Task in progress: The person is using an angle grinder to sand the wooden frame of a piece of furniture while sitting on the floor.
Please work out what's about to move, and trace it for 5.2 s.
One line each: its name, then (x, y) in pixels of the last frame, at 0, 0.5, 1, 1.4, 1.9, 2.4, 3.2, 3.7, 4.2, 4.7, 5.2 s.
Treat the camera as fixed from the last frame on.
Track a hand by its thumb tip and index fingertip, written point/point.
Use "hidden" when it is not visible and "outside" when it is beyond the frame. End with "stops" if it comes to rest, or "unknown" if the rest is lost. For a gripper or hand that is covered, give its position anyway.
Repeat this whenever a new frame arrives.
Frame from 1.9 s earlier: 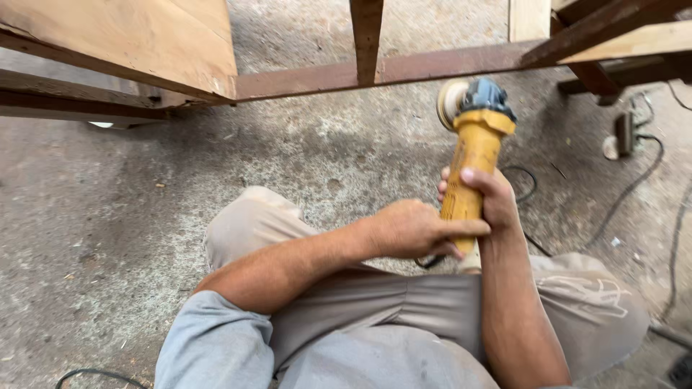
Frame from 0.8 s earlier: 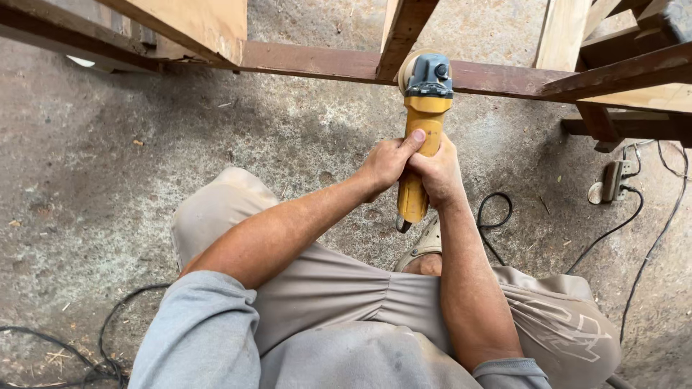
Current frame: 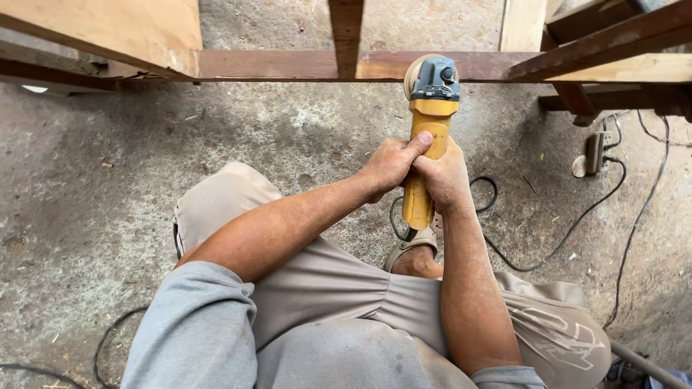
yellow angle grinder: (428, 136) (432, 134) (451, 134) (461, 131) (419, 129) (445, 134) (451, 127) (400, 137) (439, 129) (415, 125) (388, 126)
left hand: (426, 134)/(427, 161) (435, 131)/(429, 157) (457, 125)/(440, 154) (468, 121)/(445, 152) (421, 125)/(406, 149) (442, 126)/(433, 157) (452, 120)/(435, 152) (394, 129)/(401, 152) (441, 123)/(437, 152) (412, 116)/(420, 142) (385, 120)/(390, 149)
right hand: (411, 154)/(415, 140) (420, 152)/(421, 137) (440, 147)/(441, 131) (451, 140)/(447, 129) (409, 147)/(405, 128) (435, 148)/(431, 137) (441, 144)/(437, 129) (389, 155)/(389, 141) (427, 144)/(427, 128) (400, 139)/(404, 128) (372, 141)/(376, 129)

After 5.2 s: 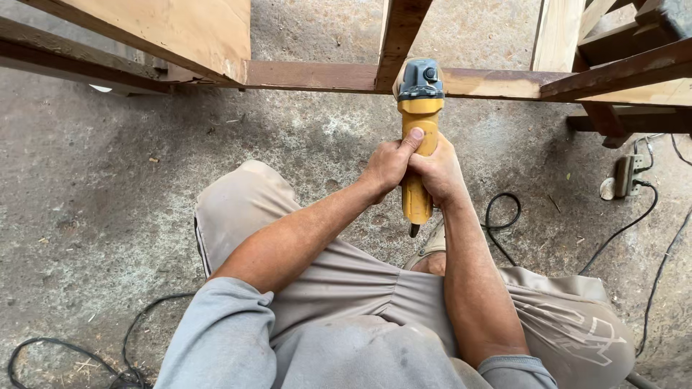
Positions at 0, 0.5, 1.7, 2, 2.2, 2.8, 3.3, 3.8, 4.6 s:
yellow angle grinder: (418, 137) (466, 140) (476, 126) (444, 120) (422, 119) (473, 129) (495, 118) (485, 122) (470, 132)
left hand: (416, 132)/(418, 160) (464, 131)/(466, 157) (478, 116)/(472, 145) (443, 115)/(439, 141) (416, 112)/(423, 136) (475, 119)/(457, 150) (499, 111)/(470, 139) (488, 114)/(463, 141) (468, 124)/(450, 152)
right hand: (403, 151)/(407, 140) (450, 153)/(456, 142) (466, 141)/(466, 127) (433, 134)/(434, 123) (408, 132)/(408, 122) (464, 140)/(459, 130) (490, 123)/(481, 116) (479, 128)/(474, 117) (459, 139)/(456, 129)

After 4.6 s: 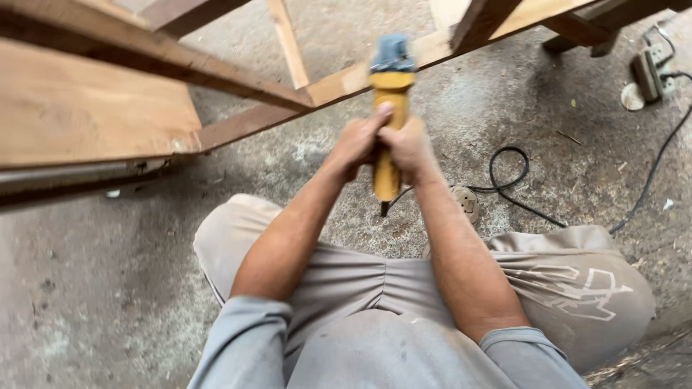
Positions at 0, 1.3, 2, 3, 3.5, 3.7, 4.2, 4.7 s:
yellow angle grinder: (390, 115) (355, 130) (394, 95) (417, 49) (408, 61) (390, 78) (407, 44) (410, 39)
left hand: (384, 107)/(387, 138) (349, 128)/(372, 144) (393, 90)/(399, 118) (418, 45)/(403, 68) (415, 56)/(394, 70) (395, 73)/(386, 86) (414, 37)/(399, 51) (417, 36)/(395, 43)
right hand: (377, 126)/(376, 117) (342, 152)/(348, 139) (383, 110)/(382, 103) (394, 54)/(398, 47) (390, 59)/(383, 57) (375, 81)/(369, 79) (391, 45)/(384, 43) (393, 39)/(391, 37)

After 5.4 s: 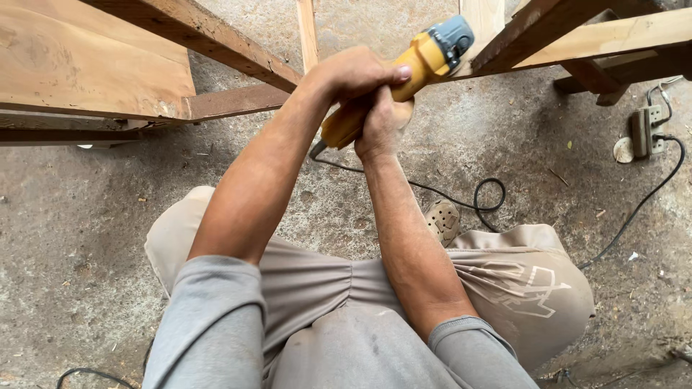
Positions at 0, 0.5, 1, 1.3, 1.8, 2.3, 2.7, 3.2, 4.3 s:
yellow angle grinder: (401, 78) (410, 103) (385, 124) (368, 135) (344, 141) (365, 122) (375, 138) (270, 163) (264, 148)
left hand: (404, 77)/(391, 83) (415, 100)/(403, 116) (387, 115)/(385, 143) (365, 128)/(375, 150) (341, 134)/(361, 154) (364, 119)/(380, 137) (375, 133)/(387, 153) (262, 163)/(288, 181) (262, 147)/(274, 167)
right hand: (384, 78)/(383, 73) (396, 112)/(387, 104) (374, 132)/(373, 125) (352, 151)/(355, 140) (328, 154)/(333, 142) (349, 136)/(355, 126) (356, 151)/(362, 141) (256, 188)/(266, 169) (248, 166)/(255, 155)

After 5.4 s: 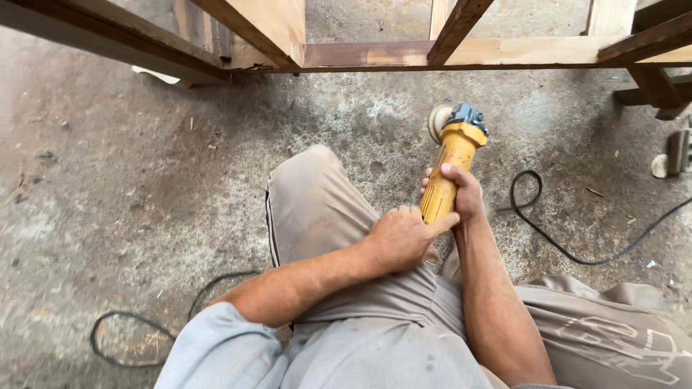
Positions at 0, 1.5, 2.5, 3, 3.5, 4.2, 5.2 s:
yellow angle grinder: (452, 162) (456, 140) (615, 243) (580, 216) (345, 106) (327, 106) (329, 103)
left hand: (436, 250)/(457, 210) (420, 335)/(391, 312) (515, 242)/(491, 244) (386, 324)/(400, 316) (322, 197)/(341, 157) (322, 104)/(337, 131) (327, 100)/(338, 124)
right hand: (445, 167)/(433, 168) (456, 121)/(436, 124) (653, 233)/(633, 218) (575, 215)/(551, 207) (339, 123)/(338, 120) (309, 123)/(317, 110) (308, 116)/(317, 105)

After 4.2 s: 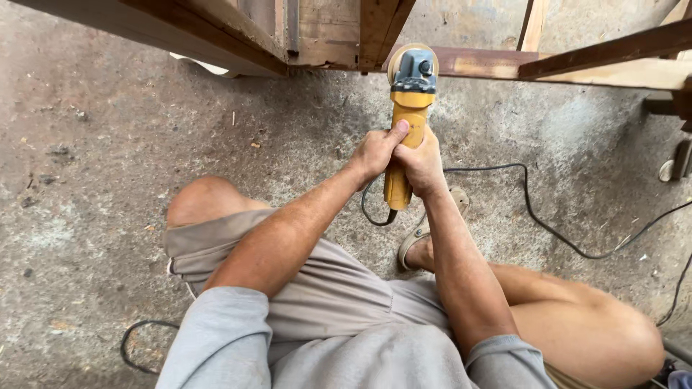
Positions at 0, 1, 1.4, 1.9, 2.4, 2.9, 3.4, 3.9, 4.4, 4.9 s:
yellow angle grinder: (407, 124) (409, 121) (438, 123) (423, 123) (417, 121) (405, 121) (406, 123) (472, 125) (444, 125) (454, 117)
left hand: (403, 123)/(406, 147) (408, 119)/(405, 140) (435, 117)/(440, 140) (424, 119)/(419, 137) (412, 119)/(420, 138) (403, 118)/(405, 140) (405, 121)/(407, 140) (472, 123)/(465, 140) (445, 122)/(435, 140) (455, 112)/(438, 138)
right hand: (392, 145)/(397, 129) (393, 137)/(398, 124) (420, 134)/(428, 124) (409, 139)/(414, 123) (398, 136)/(408, 124) (390, 137)/(397, 124) (391, 139)/(399, 125) (454, 136)/(458, 125) (428, 141)/(434, 126) (439, 131)/(442, 118)

